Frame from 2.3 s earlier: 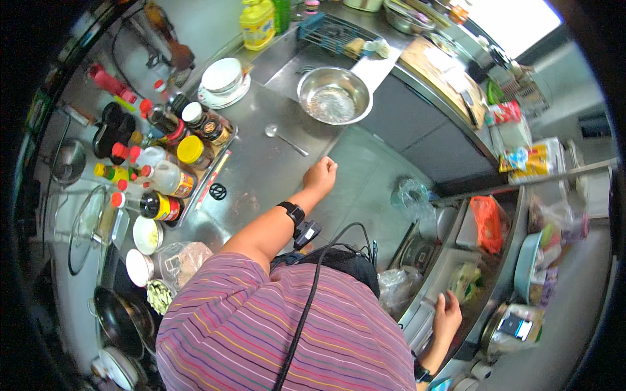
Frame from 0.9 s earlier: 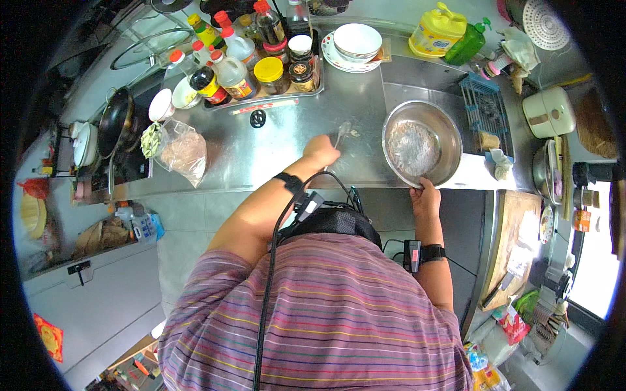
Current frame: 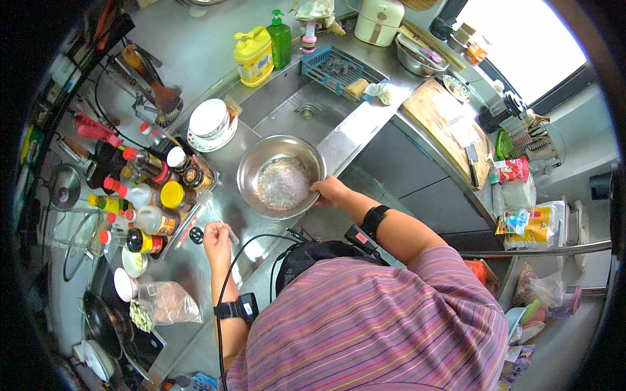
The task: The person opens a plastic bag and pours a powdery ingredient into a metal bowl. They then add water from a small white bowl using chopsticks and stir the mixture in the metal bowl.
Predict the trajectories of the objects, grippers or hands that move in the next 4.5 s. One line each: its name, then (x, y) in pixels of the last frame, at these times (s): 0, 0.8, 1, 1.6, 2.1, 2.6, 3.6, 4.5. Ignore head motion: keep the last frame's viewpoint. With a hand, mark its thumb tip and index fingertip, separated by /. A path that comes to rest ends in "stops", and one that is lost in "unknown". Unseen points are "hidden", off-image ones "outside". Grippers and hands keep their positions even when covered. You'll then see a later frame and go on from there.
stainless steel mixing bowl: (282, 176) (396, 87) (423, 89) (436, 95) stops
metal spoon: (219, 217) (273, 160) (275, 156) (285, 153) (282, 152) (326, 114) hidden hidden
small white cloth: (379, 93) (379, 93) (379, 93) (379, 93) (372, 91) (343, 125) (338, 126) (217, 265)
left hand: (225, 224)/(221, 227) (274, 175)/(273, 176) (277, 172)/(275, 172) (289, 168)/(287, 169) (286, 166)/(284, 167) (327, 127)/(326, 126) (357, 136)/(360, 127) (220, 265)/(206, 264)
right hand: (310, 186)/(310, 188) (408, 117)/(404, 119) (428, 116)/(424, 117) (431, 109)/(425, 117) (375, 102)/(376, 90) (353, 133)/(346, 122) (479, 171)/(475, 176) (296, 161)/(295, 160)

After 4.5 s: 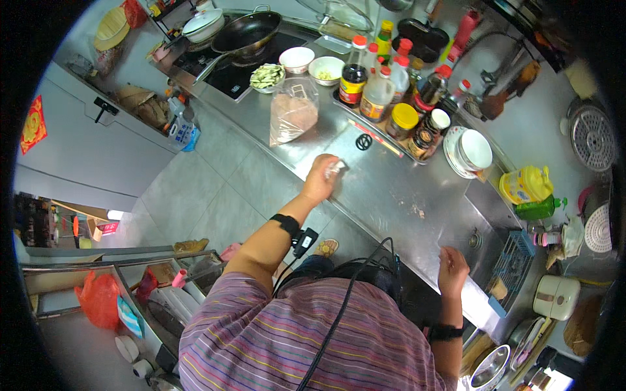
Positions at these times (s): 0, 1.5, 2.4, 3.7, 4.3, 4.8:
small white cloth: (335, 169) (339, 182) stops
clear zip bag of pinkish powder: (293, 112) (309, 112) (408, 216) (415, 221) stops
left hand: (335, 172)/(336, 158) (294, 76)/(288, 74) (428, 211)/(423, 200) (397, 190)/(400, 184) (395, 186)/(392, 182) (404, 195)/(407, 185)
right hand: (445, 251)/(445, 249) (423, 222)/(433, 199) (440, 252)/(445, 241) (457, 239)/(460, 232) stops

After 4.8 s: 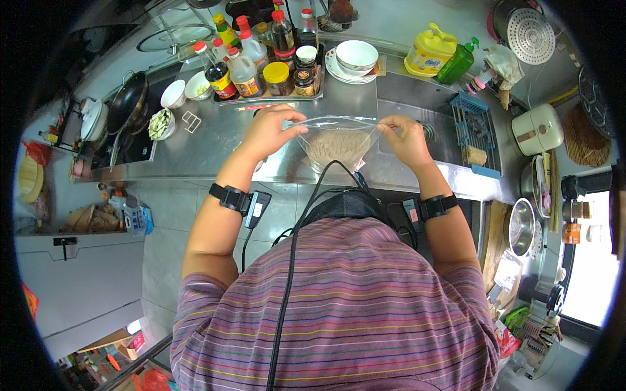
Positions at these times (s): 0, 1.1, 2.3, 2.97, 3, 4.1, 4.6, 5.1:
clear zip bag of pinkish powder: (337, 144) (348, 150) (350, 148) (350, 150) (350, 150) (337, 148) stops
left hand: (303, 129)/(301, 120) (367, 139)/(364, 122) (365, 129)/(359, 124) (364, 128)/(361, 128) (364, 128)/(361, 128) (281, 131)/(284, 128) (317, 123)/(312, 112) (333, 127)/(333, 127)
right hand: (381, 128)/(382, 124) (379, 129)/(381, 125) (372, 130)/(373, 126) (371, 131)/(372, 128) (372, 131)/(372, 128) (370, 128)/(372, 127) (373, 130)/(375, 126) (350, 131)/(355, 128)

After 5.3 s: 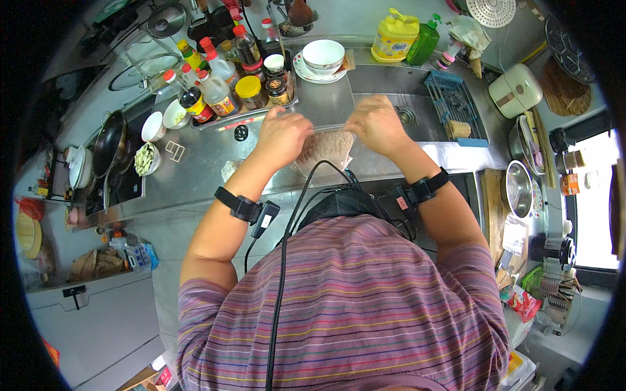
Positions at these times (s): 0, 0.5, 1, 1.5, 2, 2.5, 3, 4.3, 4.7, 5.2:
small white cloth: (231, 171) (231, 171) (231, 171) (231, 171) (231, 171) (231, 171) (231, 171) (231, 171) (240, 171) (207, 161)
clear zip bag of pinkish powder: (325, 149) (324, 149) (386, 136) (491, 242) (508, 338) outside outside hidden hidden hidden
left hand: (308, 131)/(306, 131) (274, 138)/(270, 135) (324, 92)/(324, 87) (530, 202)/(535, 200) (545, 296)/(549, 296) (518, 253)/(524, 253) (498, 230)/(505, 228) (334, 161)/(330, 160) (252, 179)/(246, 168) (216, 168)/(212, 160)
right hand: (349, 127)/(353, 125) (359, 131)/(366, 129) (423, 130)/(438, 136) (491, 249)/(514, 228) (506, 352)/(513, 338) unknown

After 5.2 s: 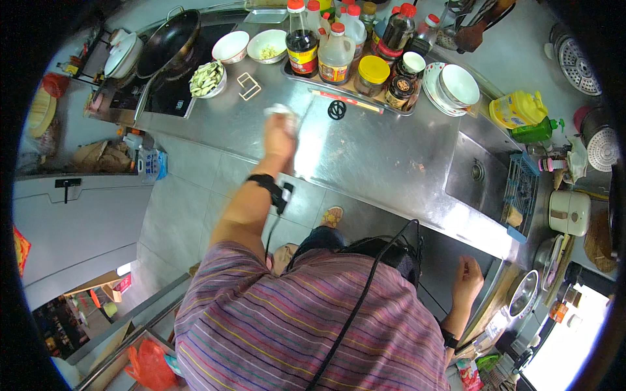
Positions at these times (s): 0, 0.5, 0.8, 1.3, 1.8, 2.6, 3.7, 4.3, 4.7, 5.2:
small white cloth: (281, 115) (296, 135) (466, 192) (358, 121) (305, 110) (379, 140) (384, 182) (492, 238) (463, 173) (402, 169)
small round black plastic piece: (336, 110) (336, 110) (336, 110) (336, 110) (298, 96) stops
left hand: (288, 128)/(286, 117) (303, 143)/(298, 133) (451, 199)/(466, 193) (351, 128)/(352, 117) (312, 117)/(305, 110) (388, 153)/(390, 141) (370, 190)/(382, 185) (491, 243)/(494, 246) (459, 182)/(465, 181) (395, 180)/(401, 170)
right hand: (462, 260)/(463, 260) (472, 264)/(473, 264) (482, 271)/(482, 271) (480, 270)/(480, 271) (473, 258)/(473, 259) (472, 271)/(473, 271) (470, 292)/(470, 294) (460, 319)/(459, 321) (470, 307)/(470, 307) (510, 301)/(498, 293)

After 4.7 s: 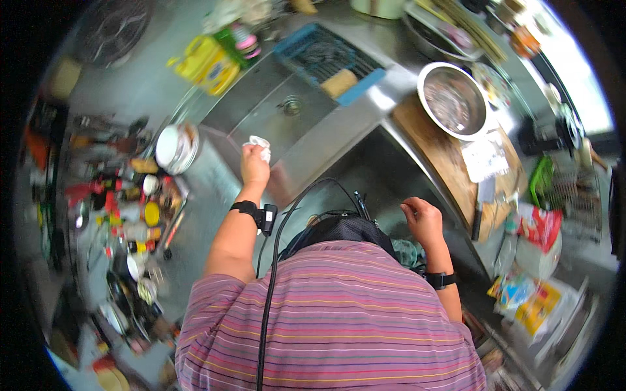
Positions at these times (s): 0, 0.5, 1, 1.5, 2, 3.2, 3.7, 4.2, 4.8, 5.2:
stainless steel mixing bowl: (453, 101) (454, 100) (464, 97) (446, 154) (437, 193) (205, 193) (193, 209) (188, 199) (212, 214) (211, 203)
small white cloth: (258, 148) (221, 220) (220, 202) (319, 105) (404, 78) stops
left hand: (261, 158)/(263, 150) (228, 229)/(219, 223) (219, 212)/(212, 206) (311, 109)/(306, 105) (399, 146)/(396, 159) (223, 220)/(226, 219) (213, 234)/(213, 227) (202, 228)/(206, 221) (224, 235)/(229, 230) (223, 222)/(238, 219)
right hand: (403, 207)/(407, 204) (457, 125)/(444, 133) (463, 126)/(460, 126) (450, 205)/(446, 204) (433, 236)/(430, 231) (343, 165)/(336, 157) (313, 177)/(306, 171) (302, 182)/(299, 172) (366, 154)/(355, 138) (348, 158)/(337, 143)

